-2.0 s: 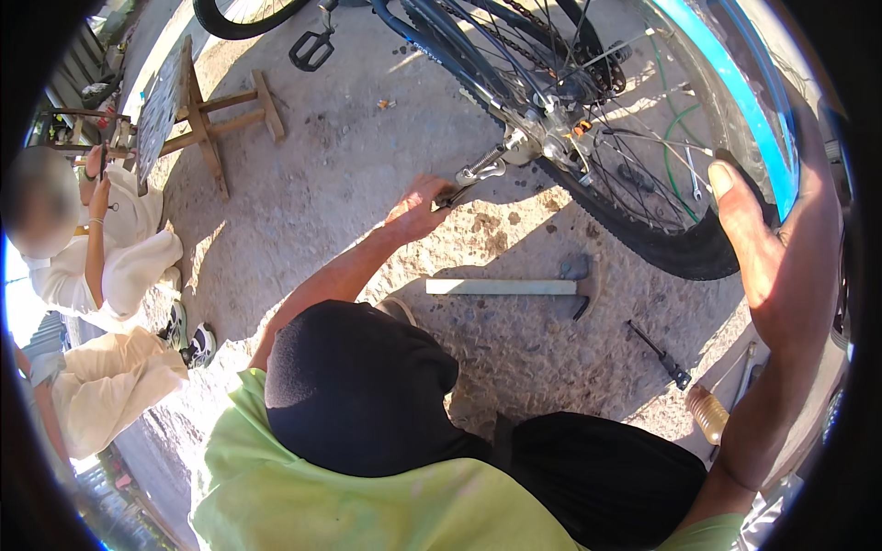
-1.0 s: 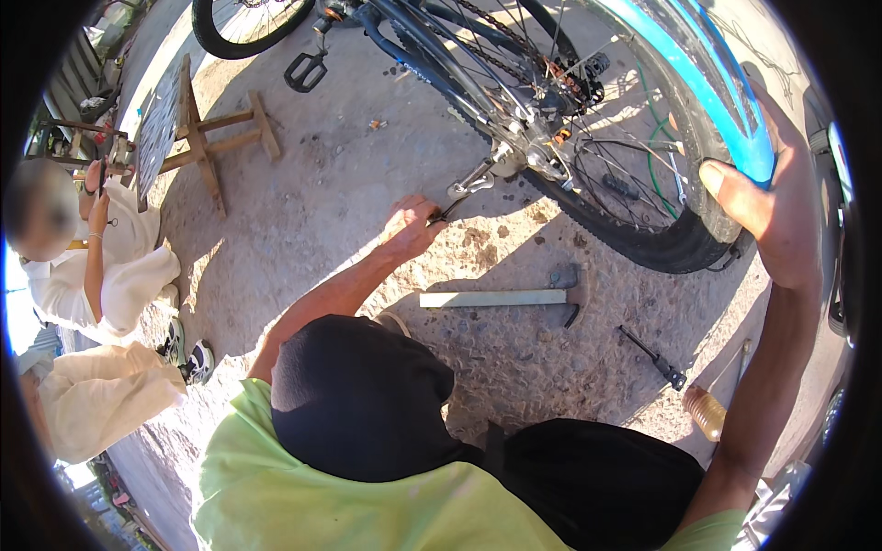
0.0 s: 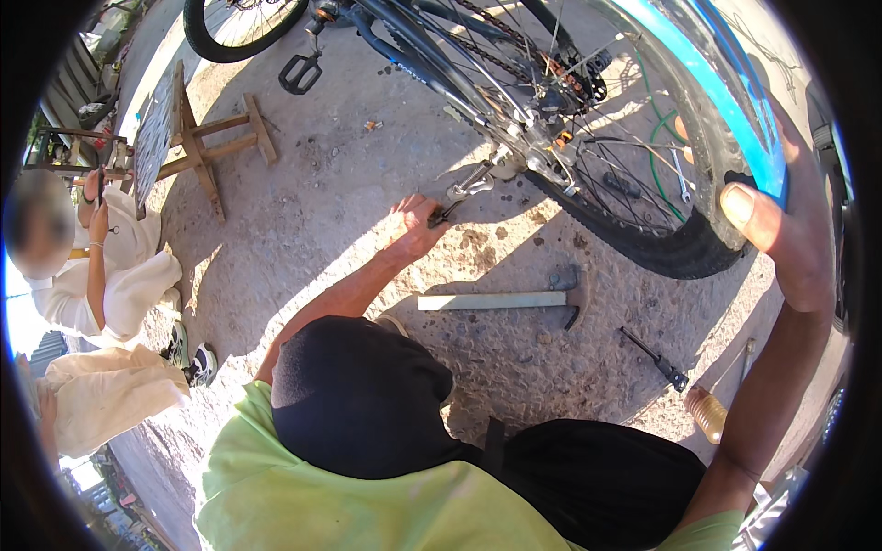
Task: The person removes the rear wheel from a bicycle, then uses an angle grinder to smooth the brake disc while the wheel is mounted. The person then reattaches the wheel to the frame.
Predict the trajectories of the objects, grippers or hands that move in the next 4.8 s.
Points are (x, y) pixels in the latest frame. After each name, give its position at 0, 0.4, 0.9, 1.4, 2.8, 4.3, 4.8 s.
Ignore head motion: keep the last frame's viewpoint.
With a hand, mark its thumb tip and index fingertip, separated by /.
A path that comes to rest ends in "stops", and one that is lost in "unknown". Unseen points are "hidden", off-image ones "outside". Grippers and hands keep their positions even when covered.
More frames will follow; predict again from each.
bicycle with blue mudguard: (551, 113) (553, 107) (551, 114) (551, 111) (562, 109) (567, 98) (556, 96)
left hand: (445, 226)/(439, 211) (451, 228)/(444, 215) (444, 228)/(437, 211) (444, 228)/(438, 213) (447, 230)/(442, 215) (420, 221)/(424, 218) (414, 220)/(417, 219)
right hand: (726, 182)/(725, 77) (735, 177)/(733, 82) (726, 188)/(705, 77) (730, 187)/(706, 78) (745, 168)/(717, 88) (762, 130)/(718, 85) (759, 142)/(720, 81)

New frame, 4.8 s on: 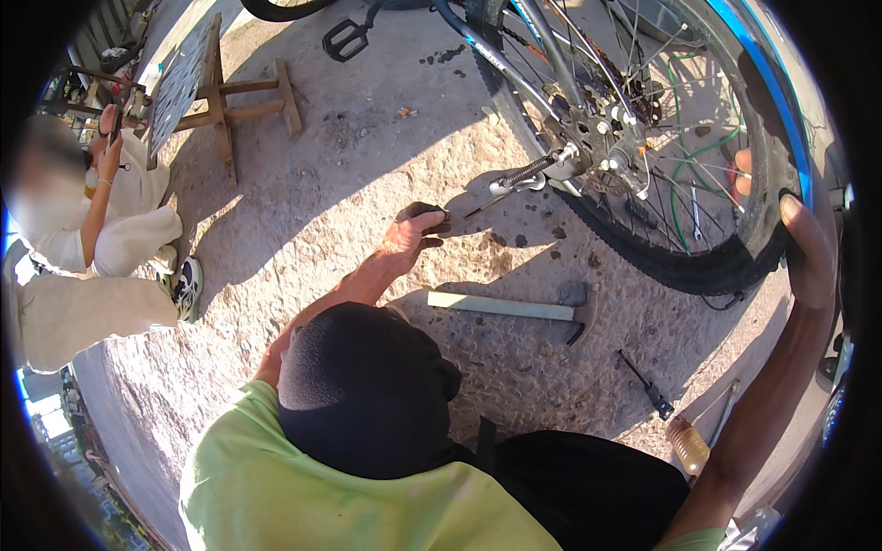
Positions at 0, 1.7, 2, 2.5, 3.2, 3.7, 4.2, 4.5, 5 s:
bicycle with blue mudguard: (613, 121) (592, 132) (593, 134) (595, 134) stops
left hand: (438, 215)/(439, 213) (449, 248)/(443, 242) stops
right hand: (787, 203)/(760, 140) (745, 227)/(774, 143) (735, 227)/(764, 137) (740, 228)/(747, 127) (748, 224)/(753, 141) (743, 229)/(749, 137) (750, 232)/(751, 135) (749, 230)/(751, 138) (749, 238)/(750, 131)

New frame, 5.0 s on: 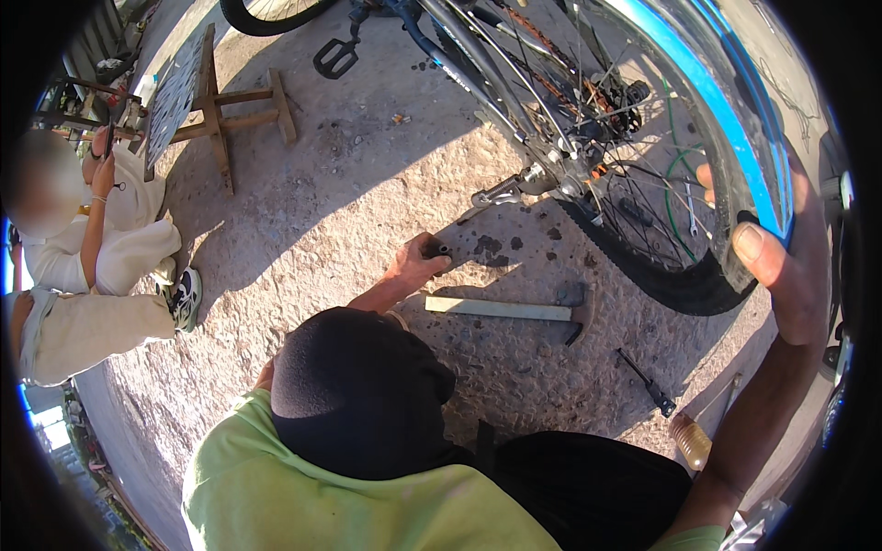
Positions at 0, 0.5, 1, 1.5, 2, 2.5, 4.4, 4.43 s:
bicycle with blue mudguard: (587, 138) (588, 138) (596, 133) (597, 133) stops
left hand: (447, 259)/(441, 249) (447, 258)/(440, 247) (449, 245)/(441, 231) (453, 236)/(448, 223) (452, 236)/(445, 221) (454, 237)/(446, 218) (440, 238)/(434, 221) (440, 238)/(434, 223)
right hand: (739, 233)/(740, 125) (742, 227)/(742, 135) (755, 216)/(756, 114) (760, 207)/(756, 113) (768, 188)/(752, 114) stops

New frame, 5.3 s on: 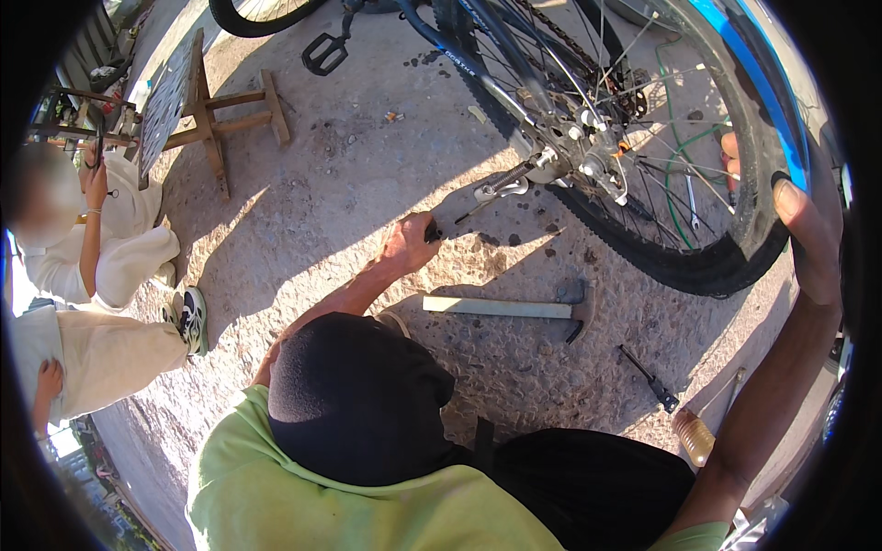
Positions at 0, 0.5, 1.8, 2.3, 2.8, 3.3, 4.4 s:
bicycle with blue mudguard: (601, 127) (587, 131) stops
right hand: (776, 188)/(753, 108) (756, 210)/(746, 118) (743, 226)/(736, 118) (743, 229)/(736, 118) (745, 226)/(733, 119) (744, 230)/(738, 121) (751, 231)/(742, 114)

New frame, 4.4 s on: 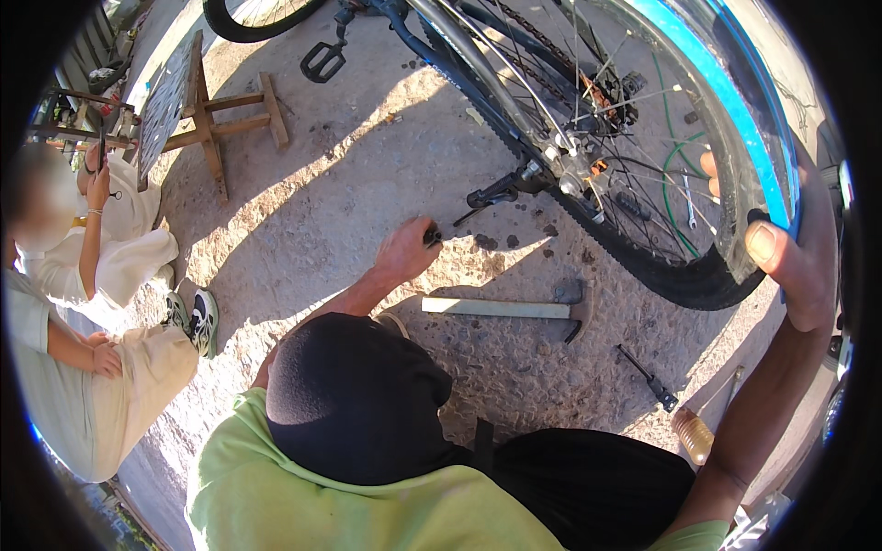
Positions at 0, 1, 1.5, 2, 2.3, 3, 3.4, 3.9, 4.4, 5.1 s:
bicycle with blue mudguard: (584, 132) (584, 137) (586, 134) (599, 140) (614, 134) stops
left hand: (440, 244)/(431, 230) (440, 246)/(432, 231) (438, 247)/(428, 233) (426, 232)/(417, 220) (427, 228)/(415, 223) (458, 245)/(450, 234) (404, 251)/(400, 234) (403, 223)/(395, 208) (402, 241)/(398, 225) (411, 238)/(401, 224)
right hand: (749, 231)/(741, 116) (745, 249)/(741, 132) (767, 246)/(756, 122) (808, 203)/(758, 153) (658, 337)/(662, 330) (647, 386)/(654, 381) (668, 278)/(671, 276) (654, 273)/(656, 268) (668, 351)/(669, 346) (630, 392)/(641, 381)

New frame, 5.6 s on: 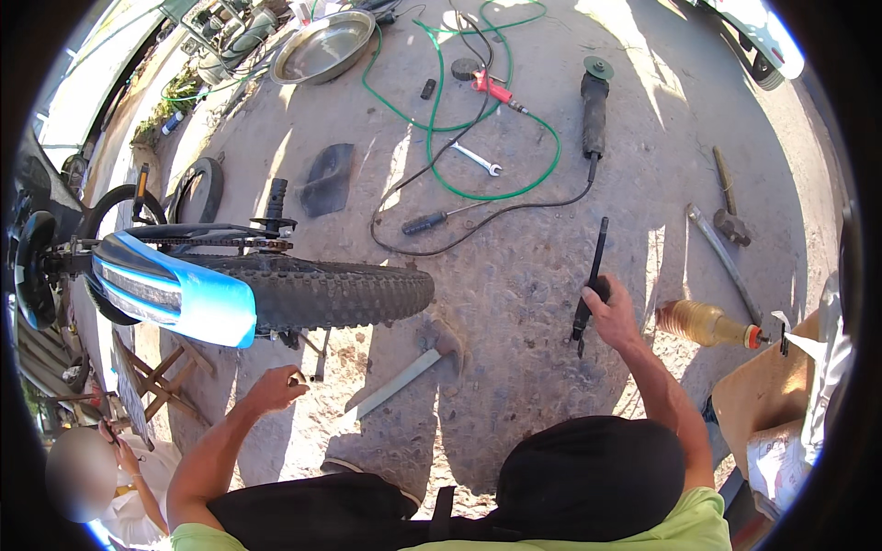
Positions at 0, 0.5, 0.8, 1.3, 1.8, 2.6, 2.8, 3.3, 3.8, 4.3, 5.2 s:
bicycle with blue mudguard: (227, 287) (227, 287) (227, 287) (227, 287) (227, 287) (222, 304) (234, 296) (220, 311) (234, 285) (224, 312) (235, 301)
black metal kickstand: (591, 285) (570, 260) (575, 263) (561, 278) stops
left hand: (305, 390)/(299, 383) (307, 390)/(300, 385) (307, 391)/(300, 385) (306, 380)/(299, 372) (206, 338)/(204, 334) (134, 273)/(134, 242) (146, 267)/(154, 239) (145, 272)/(151, 240) (147, 226)/(158, 213) (144, 287)/(147, 270) (148, 267)/(152, 257)
right hand: (584, 294)/(587, 287) (582, 250)/(576, 245) (578, 255)/(574, 253) (581, 282)/(575, 288) (528, 249)/(521, 245) (309, 184)/(303, 180) (323, 194)/(319, 189) (324, 298)/(327, 233) (339, 246)/(329, 197) (340, 290)/(336, 244) (359, 269)/(353, 226)

